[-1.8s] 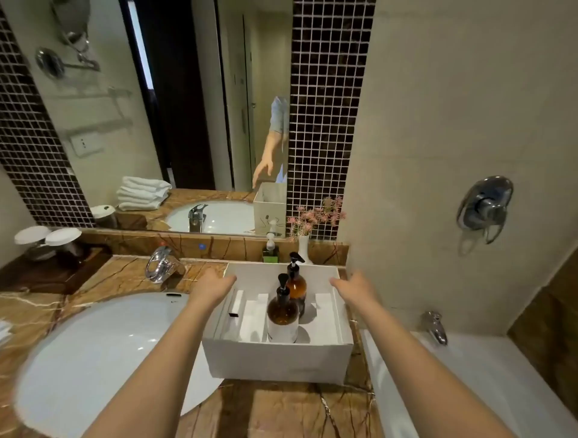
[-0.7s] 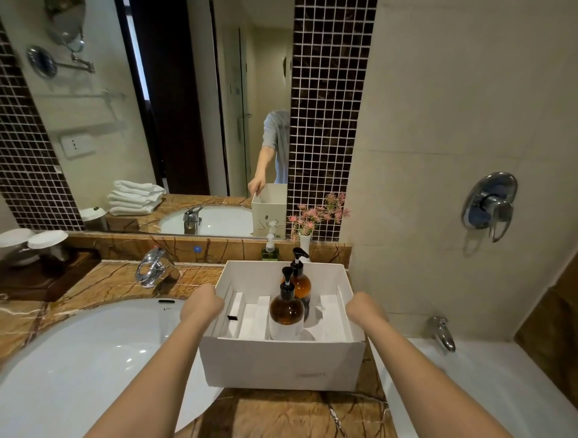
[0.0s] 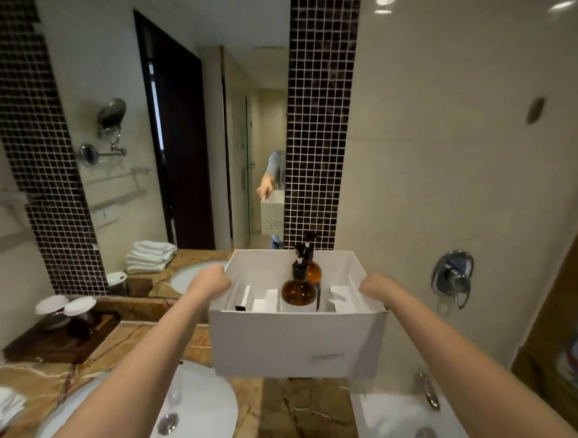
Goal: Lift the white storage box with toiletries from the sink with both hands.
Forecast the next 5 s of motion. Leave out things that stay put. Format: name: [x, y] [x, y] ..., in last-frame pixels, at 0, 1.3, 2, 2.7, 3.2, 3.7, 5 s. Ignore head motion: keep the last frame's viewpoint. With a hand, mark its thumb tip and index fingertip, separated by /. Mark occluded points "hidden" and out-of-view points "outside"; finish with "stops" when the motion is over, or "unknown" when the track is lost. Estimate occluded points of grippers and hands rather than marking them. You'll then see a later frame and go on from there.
white storage box: [296, 316] [570, 362] hidden hidden hidden hidden hidden
amber pump bottle with white label: [299, 296] outside hidden hidden hidden hidden hidden
amber pump bottle with black label: [311, 274] outside hidden hidden hidden hidden hidden
left hand: [220, 279]/[222, 285] [440, 236]/[437, 244] unknown
right hand: [367, 289]/[363, 293] outside unknown

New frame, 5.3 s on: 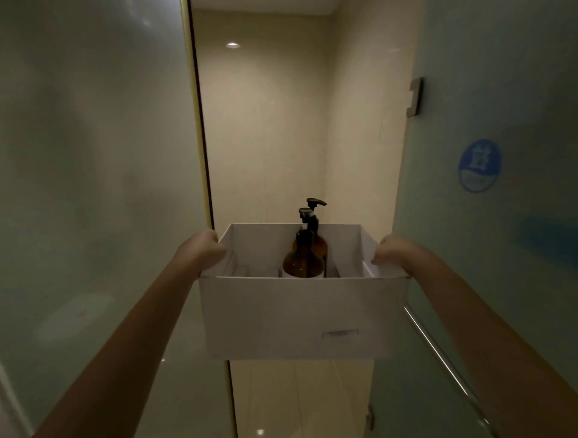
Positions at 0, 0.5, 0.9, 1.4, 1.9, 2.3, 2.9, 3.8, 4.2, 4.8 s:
white storage box: [302, 293] [303, 234] [302, 212] [291, 201] [265, 185] [234, 186] [192, 189] [174, 212] [176, 240] [176, 283]
amber pump bottle with white label: [303, 265] [304, 218] [303, 200] [291, 191] [265, 177] [233, 179] [188, 182] [168, 207] [172, 237] [174, 281]
amber pump bottle with black label: [316, 247] [313, 206] [309, 191] [296, 184] [268, 170] [235, 173] [188, 176] [163, 200] [165, 229] [167, 274]
left hand: [214, 254]/[215, 257] [249, 212]/[251, 212] [260, 193]/[260, 194] [255, 188]/[257, 187] [235, 176]/[234, 177] [205, 178]/[206, 178] [167, 182]/[172, 181] [156, 211]/[158, 212] [157, 246]/[161, 244] [160, 294]/[163, 295]
right hand: [374, 264]/[379, 263] [349, 216]/[352, 218] [337, 199]/[340, 200] [318, 189]/[321, 190] [286, 173]/[286, 174] [252, 175]/[251, 177] [200, 178]/[196, 178] [173, 199]/[168, 202] [176, 226]/[172, 229] [177, 267]/[174, 271]

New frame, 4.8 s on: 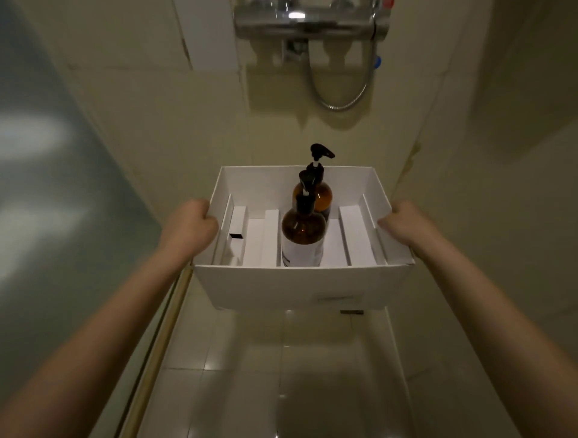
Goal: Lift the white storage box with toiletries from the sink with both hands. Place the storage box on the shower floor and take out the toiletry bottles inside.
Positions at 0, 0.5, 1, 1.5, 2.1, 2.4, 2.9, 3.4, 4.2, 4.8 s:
white storage box: [301, 241] [297, 291] [295, 315] [294, 334] [292, 346] stops
amber pump bottle with white label: [303, 233] [299, 287] [296, 314] [296, 334] [293, 348] [293, 349] [294, 348] [289, 351] [277, 331] [270, 300]
amber pump bottle with black label: [317, 200] [309, 263] [304, 292] [302, 314] [299, 329] [298, 330] [298, 328] [303, 333] [305, 330] [310, 298]
left hand: [205, 217]/[204, 224] [232, 275]/[232, 280] [243, 305]/[242, 306] [249, 327]/[249, 329] [250, 343]/[249, 346] [250, 347]/[250, 346] [303, 364]/[293, 340] [295, 356]/[289, 347] [285, 339]/[274, 319] [278, 306]/[266, 279]
right hand: [384, 220]/[380, 219] [355, 277]/[354, 276] [341, 304]/[340, 304] [336, 329]/[337, 331] [330, 342]/[330, 347] [329, 346]/[329, 350] [298, 333]/[302, 324] [299, 343]/[305, 324] [298, 340]/[306, 318] [304, 305]/[313, 284]

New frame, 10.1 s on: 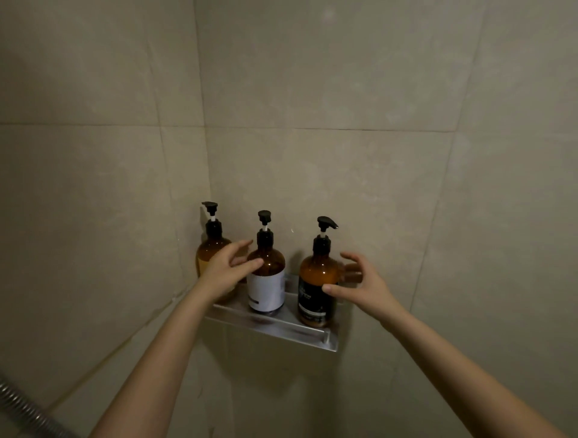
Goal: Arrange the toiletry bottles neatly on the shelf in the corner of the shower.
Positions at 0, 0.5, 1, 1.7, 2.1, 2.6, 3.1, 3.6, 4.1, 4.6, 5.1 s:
amber pump bottle with yellow label: [210, 263] [210, 263] [210, 263] [210, 263] [210, 263] [220, 267] [226, 269] stops
left hand: [262, 261]/[252, 239] [266, 265]/[256, 244] [263, 264]/[256, 238] [270, 260]/[259, 242] [269, 261]/[260, 245] [223, 251]/[214, 236] [229, 256]/[215, 238] [232, 254]/[218, 241] [236, 253]/[221, 236] [230, 256]/[220, 241] [228, 256]/[220, 242]
right hand: [321, 287]/[340, 251] [316, 276]/[326, 251] [313, 273]/[325, 246] [316, 270]/[321, 246] [316, 271]/[319, 247] [316, 272]/[318, 249] [315, 271]/[320, 249] [316, 272]/[319, 248] [316, 272]/[319, 248] [316, 272]/[321, 248] [311, 270]/[320, 248]

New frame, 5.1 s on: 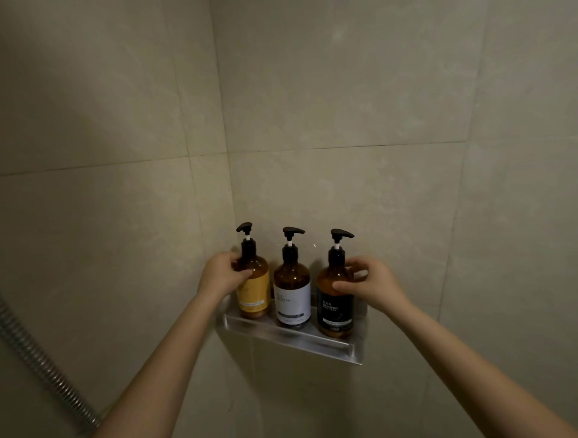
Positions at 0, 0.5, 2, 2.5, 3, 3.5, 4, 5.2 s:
left hand: [252, 271]/[244, 258] [266, 258]/[259, 243] [336, 278]/[323, 255] [299, 256]/[291, 253] [294, 275]/[280, 256] [292, 275]/[283, 260] [288, 273]/[280, 258] [256, 273]/[245, 257]
right hand: [332, 282]/[340, 261] [357, 280]/[349, 250] [327, 229]/[335, 229] [307, 206]/[311, 207] [287, 228]/[285, 225] [274, 224]/[297, 226] [276, 220]/[291, 220] [236, 220]/[249, 223]

